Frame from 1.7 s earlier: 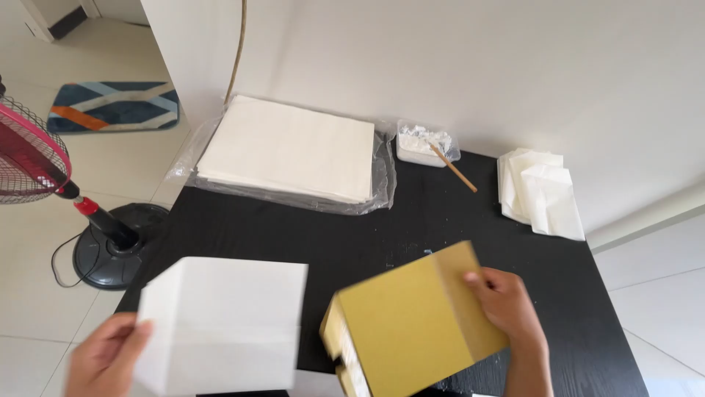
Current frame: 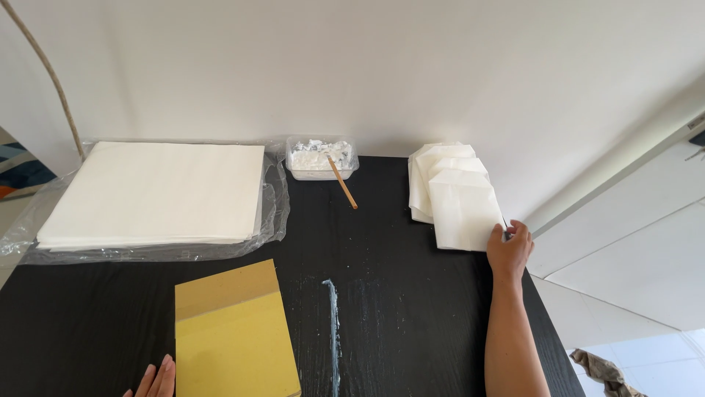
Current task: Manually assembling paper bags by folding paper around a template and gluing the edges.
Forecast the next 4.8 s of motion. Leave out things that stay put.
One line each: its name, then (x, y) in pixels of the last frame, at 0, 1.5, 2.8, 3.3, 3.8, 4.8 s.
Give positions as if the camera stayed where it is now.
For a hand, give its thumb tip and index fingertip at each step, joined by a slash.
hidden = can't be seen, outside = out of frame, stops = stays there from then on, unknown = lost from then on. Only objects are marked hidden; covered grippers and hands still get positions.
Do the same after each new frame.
folded white paper bag: (465, 212) (456, 226) stops
yellow cardboard template: (235, 336) outside (262, 334) (257, 337) (256, 330) (238, 345)
white paper sheet: (160, 192) (160, 192) (160, 192) (156, 197) (84, 353) outside
left hand: outside/(187, 360) outside (201, 237)/(192, 241) (172, 233)/(168, 247) outside outside/(141, 393)
right hand: (499, 229)/(511, 226) outside/(296, 393) outside/(269, 378) outside/(266, 388) outside outside

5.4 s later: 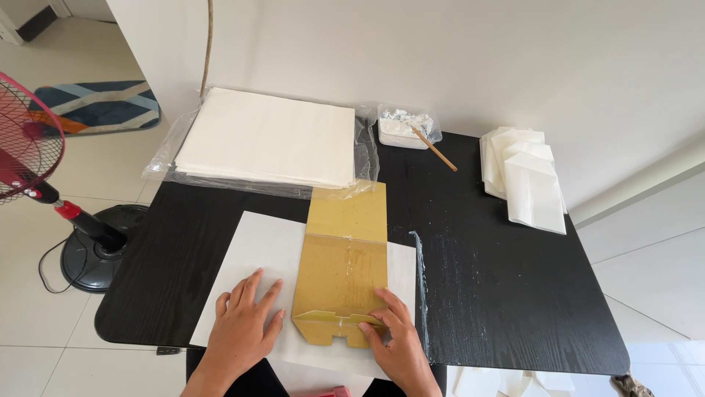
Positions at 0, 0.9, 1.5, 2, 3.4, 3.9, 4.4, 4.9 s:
yellow cardboard template: (344, 265) (339, 256) (330, 246) (327, 246) (337, 257) (344, 251) (348, 236) (348, 236)
white paper sheet: (303, 303) (315, 287) (315, 288) (315, 288) (330, 295) (336, 290) stops
left hand: (281, 312)/(279, 284) (284, 307)/(285, 281) (284, 304)/(285, 280) (282, 305)/(286, 279) (299, 317)/(283, 269) (294, 280)/(293, 247) (339, 287)/(325, 247) (336, 268)/(330, 237)
right hand: (363, 326)/(366, 323) (361, 319)/(362, 317) (359, 309)/(358, 309) (362, 313)/(357, 312) (347, 321)/(356, 312) (349, 322)/(360, 299) (349, 322)/(359, 305) (350, 327)/(350, 308)

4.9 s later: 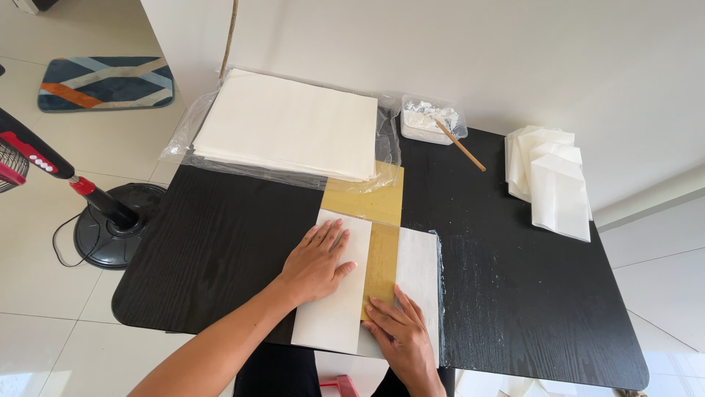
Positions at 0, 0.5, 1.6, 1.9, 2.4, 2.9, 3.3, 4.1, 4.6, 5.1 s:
left hand: (354, 263)/(348, 231) (353, 256)/(346, 224) (360, 268)/(349, 232) (342, 337)/(318, 280) outside/(299, 341) (366, 264)/(359, 229) (367, 267)/(359, 226) (364, 272)/(355, 230) (367, 270)/(357, 229) (374, 276)/(363, 230)
right hand: (366, 325)/(366, 306) (365, 325)/(367, 307) (359, 239)/(376, 253) (361, 237)/(385, 248) (360, 237)/(381, 250) (362, 240)/(382, 252) (384, 241)/(405, 226) (418, 266)/(416, 275) (393, 250)/(397, 273) (368, 256)/(368, 274)

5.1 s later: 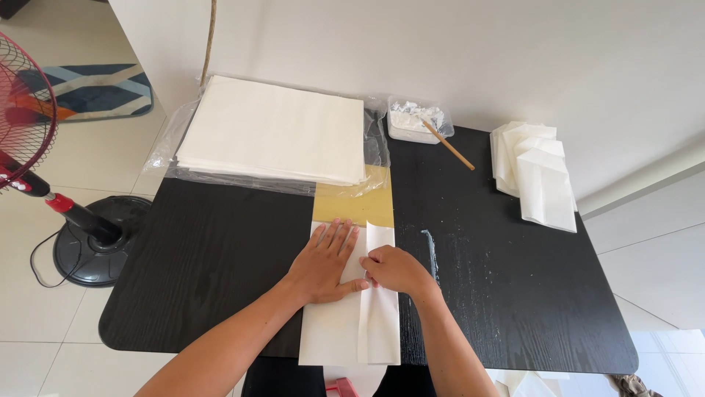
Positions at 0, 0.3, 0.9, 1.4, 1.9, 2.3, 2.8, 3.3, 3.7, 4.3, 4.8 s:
left hand: (373, 282)/(358, 235) (370, 270)/(357, 232) (358, 264)/(350, 235) (356, 274)/(347, 237) (356, 273)/(349, 235) (358, 271)/(348, 235) (367, 272)/(361, 240) (374, 287)/(363, 247) (367, 300)/(365, 241) stops
right hand: (364, 262)/(366, 279) (368, 262)/(367, 280) (378, 260)/(378, 277) (390, 248)/(375, 257) (378, 263)/(378, 277) (374, 267)/(369, 260) (367, 274)/(363, 255) (367, 284)/(365, 259) (374, 313)/(373, 284) (392, 388)/(388, 347) (401, 333)/(397, 305)

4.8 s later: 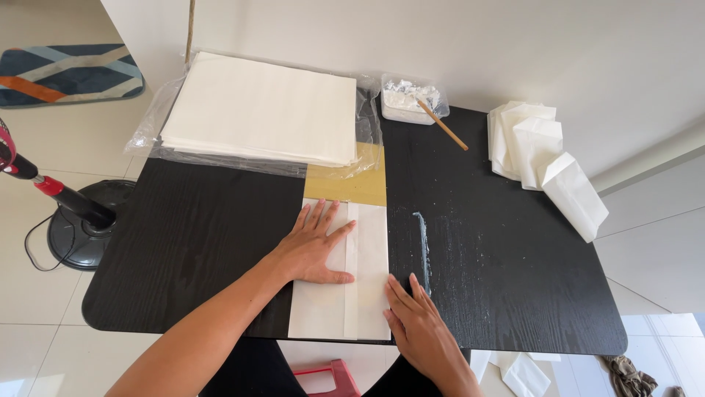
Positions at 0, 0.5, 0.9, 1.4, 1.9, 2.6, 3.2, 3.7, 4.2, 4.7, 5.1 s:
white paper sheet: (342, 269) (342, 270) (342, 269) (341, 270) (340, 272) (341, 277) (341, 276) (352, 278) stops
left hand: (353, 281)/(355, 221) (358, 283)/(351, 226) (355, 280)/(354, 221) (350, 282)/(353, 223) (349, 284)/(352, 224) (350, 288)/(352, 225) (353, 250)/(342, 212) (355, 258)/(345, 215) (352, 265)/(344, 222) stops
right hand: (387, 314)/(385, 286) (382, 237)/(378, 218) (382, 275)/(379, 248) (382, 362)/(378, 308) (287, 332)/(291, 282) outside/(283, 352) (387, 331)/(386, 319) (423, 322)/(418, 301) (425, 326)/(436, 303) (426, 334)/(430, 314) (421, 327)/(423, 319)

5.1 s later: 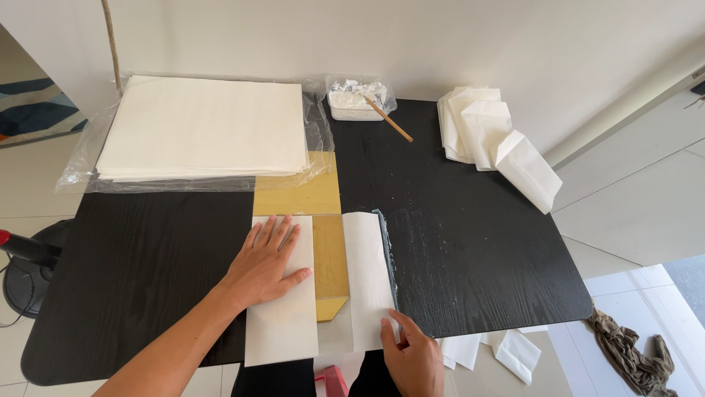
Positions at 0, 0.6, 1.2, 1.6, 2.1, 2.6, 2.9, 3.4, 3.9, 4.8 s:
white paper sheet: (312, 289) (311, 279) (315, 262) (315, 259) (314, 260) (311, 283) stops
wooden glue brush: (389, 120) (389, 120) (389, 120) (387, 119) (444, 101) (466, 190) (466, 255) (459, 241) (444, 232) (432, 229)
left hand: (308, 269)/(298, 227) (355, 224)/(358, 205) (359, 225)/(362, 210) (358, 222)/(364, 202) (358, 224)/(363, 211) (354, 235)/(355, 221) stops
right hand: (385, 323)/(389, 314) (436, 182)/(447, 153) (390, 139)/(406, 101) (386, 127)/(382, 110) (446, 98)/(443, 95) (455, 186)/(460, 185) (442, 248)/(441, 244) (426, 228)/(425, 227) (412, 219)/(409, 220) (405, 218)/(400, 218)

